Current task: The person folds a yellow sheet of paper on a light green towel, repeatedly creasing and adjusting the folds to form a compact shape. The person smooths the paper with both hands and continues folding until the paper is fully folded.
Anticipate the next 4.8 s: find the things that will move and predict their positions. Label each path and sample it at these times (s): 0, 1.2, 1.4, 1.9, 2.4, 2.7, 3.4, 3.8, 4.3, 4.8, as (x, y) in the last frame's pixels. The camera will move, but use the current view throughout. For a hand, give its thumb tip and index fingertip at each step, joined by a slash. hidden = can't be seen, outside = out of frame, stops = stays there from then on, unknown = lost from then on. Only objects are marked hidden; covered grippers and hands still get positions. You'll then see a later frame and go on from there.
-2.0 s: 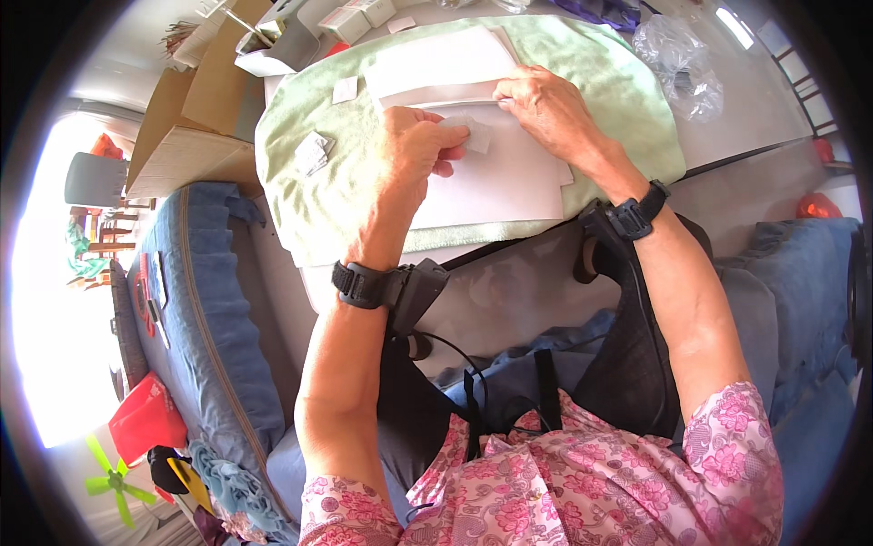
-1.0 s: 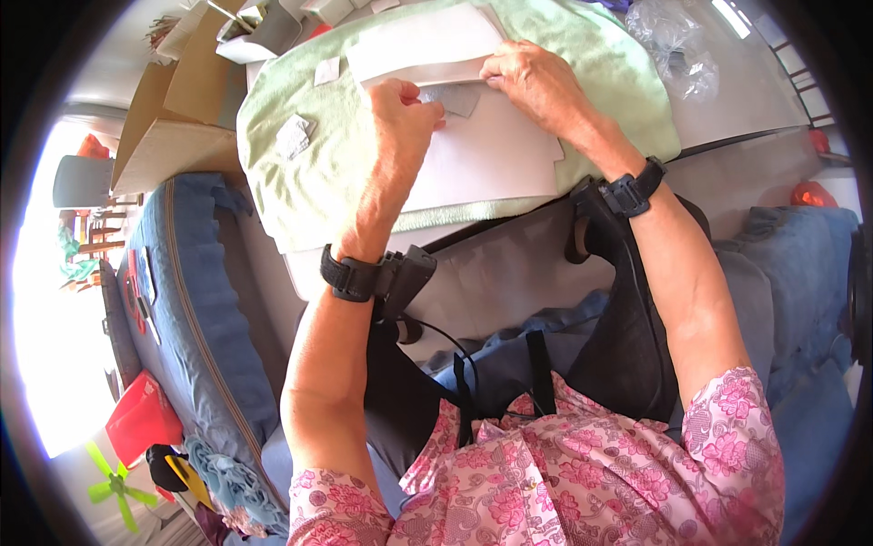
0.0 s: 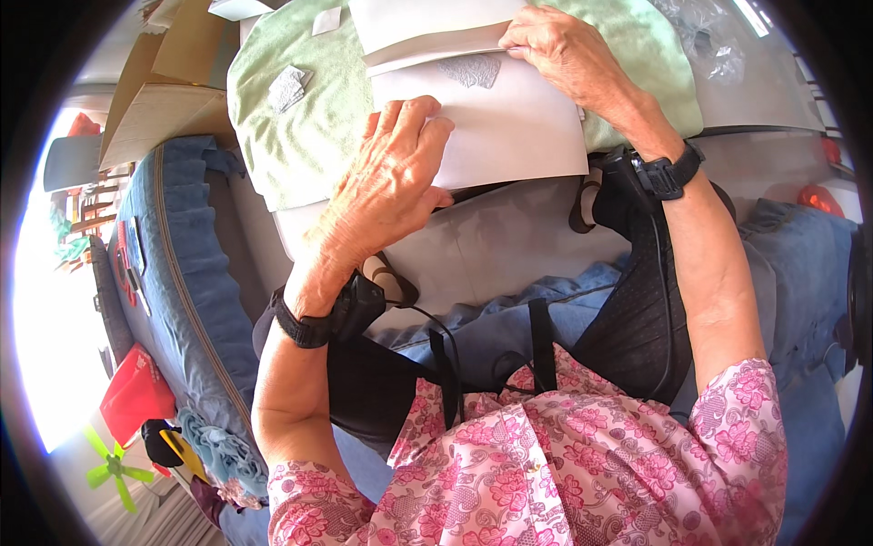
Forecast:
yellow foil paper sheet with white backing: (480, 109) (477, 77) (482, 70) (470, 69) (454, 77) (450, 74) (451, 66) (454, 54) stops
left hand: (435, 190)/(450, 127) (417, 93)/(417, 89) (411, 84)/(410, 83) (411, 81)/(408, 88) (414, 79)/(394, 78) (412, 77)/(385, 69) (415, 46)/(420, 43) (416, 36)/(419, 31) (431, 51)/(431, 38) (459, 83)/(441, 50)
right hand: (514, 50)/(511, 47) (508, 49)/(503, 47) (520, 10)/(512, 31) (518, 24)/(517, 10) (483, 89)/(463, 65) (483, 89)/(467, 67) (477, 87)/(471, 69) (482, 77)/(469, 61) (468, 86)/(468, 65) (471, 92)/(461, 48)

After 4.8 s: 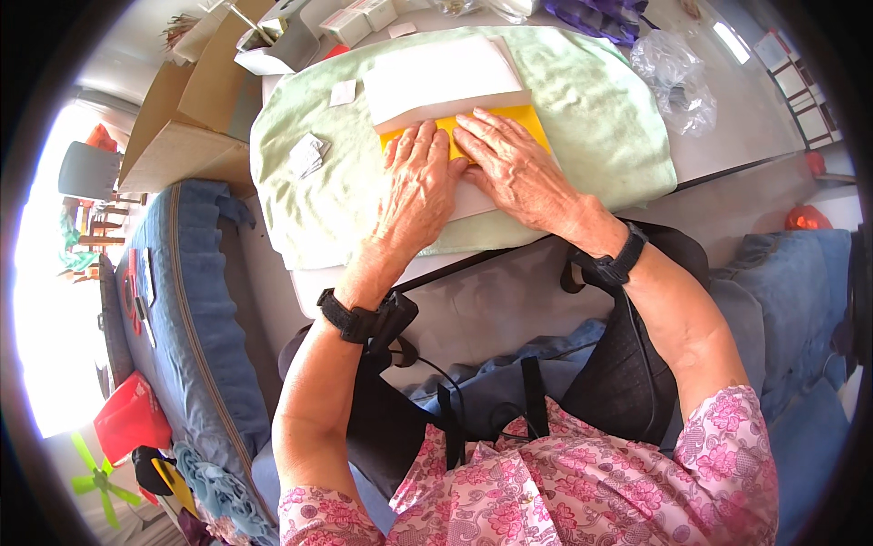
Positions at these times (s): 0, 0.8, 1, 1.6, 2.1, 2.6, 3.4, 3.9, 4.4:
yellow foil paper sheet with white backing: (450, 136) (452, 136) (453, 132) (453, 134) (454, 135) (455, 136) (456, 135) (461, 133) (467, 130)
right hand: (468, 170)/(460, 129) (467, 170)/(466, 124) (462, 170)/(464, 123) (462, 172)/(463, 124) (466, 172)/(466, 125) (470, 169)/(467, 121) (467, 170)/(467, 123) (479, 153)/(480, 106) (493, 151)/(486, 104)

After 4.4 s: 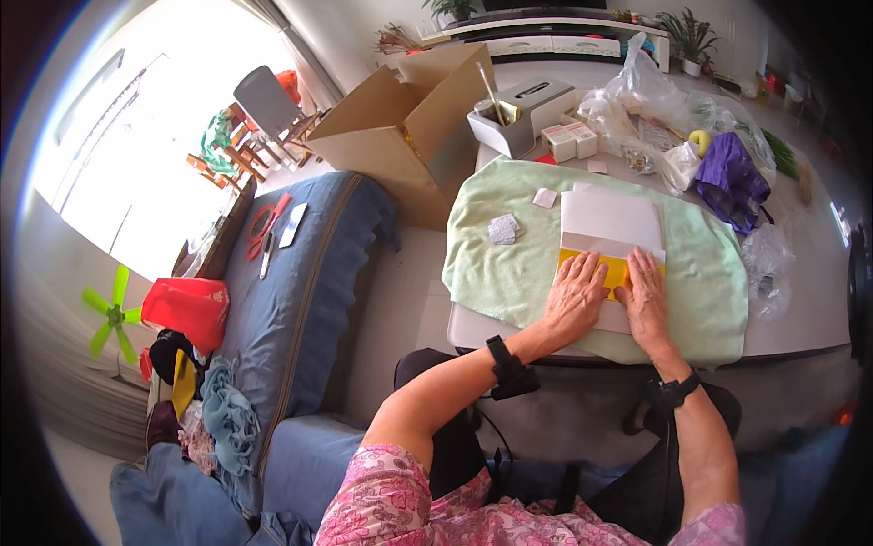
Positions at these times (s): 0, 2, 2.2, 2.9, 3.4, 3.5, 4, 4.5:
left hand: (603, 293)/(602, 264) (542, 267)/(538, 239) (579, 287)/(585, 266) (601, 298)/(607, 294) (594, 294)/(604, 287) (599, 295)/(607, 288) stops
right hand: (622, 292)/(631, 254) (651, 305)/(647, 297) (642, 305)/(642, 296) (632, 304)/(632, 294) (636, 301)/(638, 293) stops

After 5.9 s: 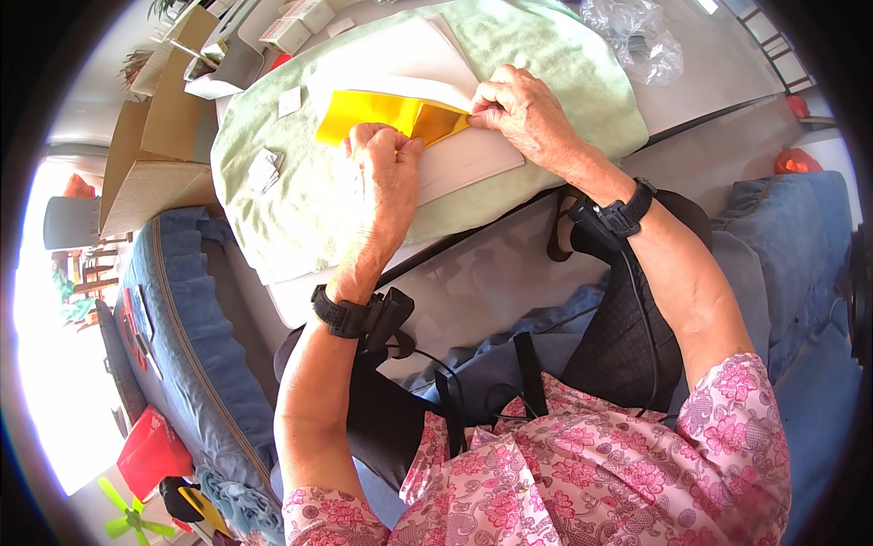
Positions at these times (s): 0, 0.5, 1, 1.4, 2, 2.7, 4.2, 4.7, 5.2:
right hand: (473, 118)/(480, 109) (477, 118)/(483, 113) (476, 128)/(482, 118) (467, 129)/(473, 120) (465, 129)/(475, 117) (463, 128)/(483, 120) (477, 123)/(485, 95) (517, 83)/(519, 61) (433, 191)/(426, 126)

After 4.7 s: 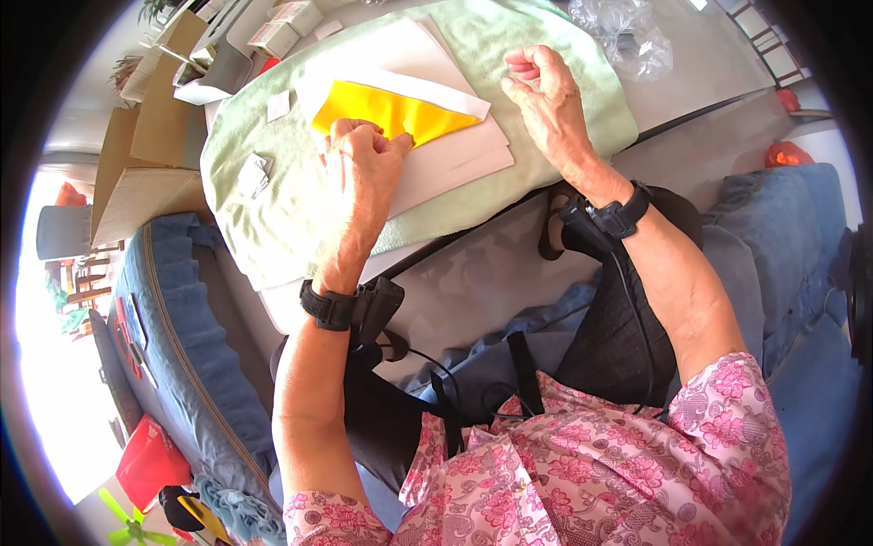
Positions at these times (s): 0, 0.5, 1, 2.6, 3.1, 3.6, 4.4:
yellow foil paper sheet with white backing: (398, 109) (394, 107) (393, 107) (388, 112) (397, 121) stops
right hand: (507, 83)/(510, 60) (425, 192)/(417, 127) (429, 190)/(419, 126) (406, 173)/(406, 120) (427, 168)/(423, 127) (442, 170)/(433, 131) (448, 161)/(437, 129)

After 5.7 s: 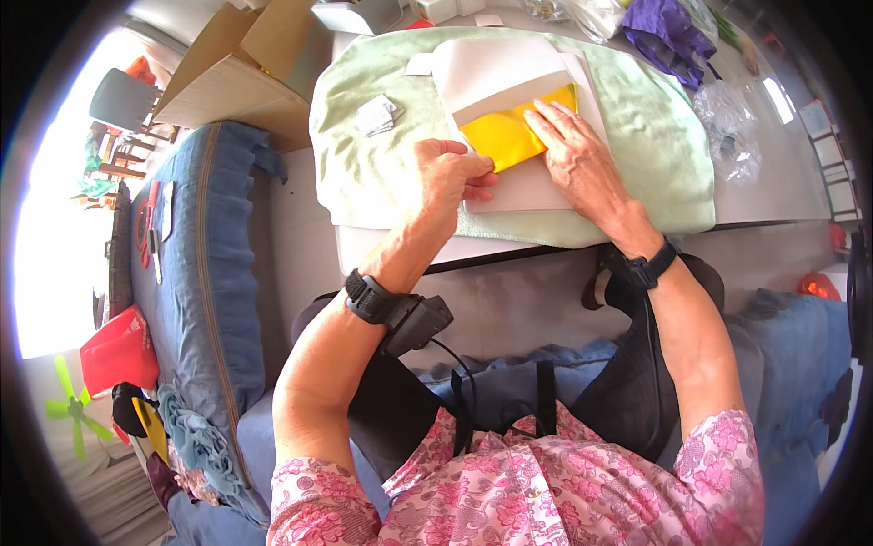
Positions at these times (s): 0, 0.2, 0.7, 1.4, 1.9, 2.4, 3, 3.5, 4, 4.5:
left hand: (487, 155)/(467, 151) (484, 157)/(453, 149) (465, 170)/(478, 145) (469, 164)/(479, 151) (488, 173)/(500, 152) (496, 174)/(499, 164) (477, 163)/(480, 154) (485, 169)/(485, 165) (481, 162)/(483, 155) (477, 156)/(479, 147)
right hand: (551, 145)/(536, 115) (545, 150)/(525, 119) (543, 150)/(528, 123) (542, 156)/(542, 142) (540, 159)/(545, 150) (538, 162)/(542, 153) (538, 155)/(542, 150) (544, 156)/(545, 154) (548, 154)/(550, 151) (543, 152)/(555, 147)

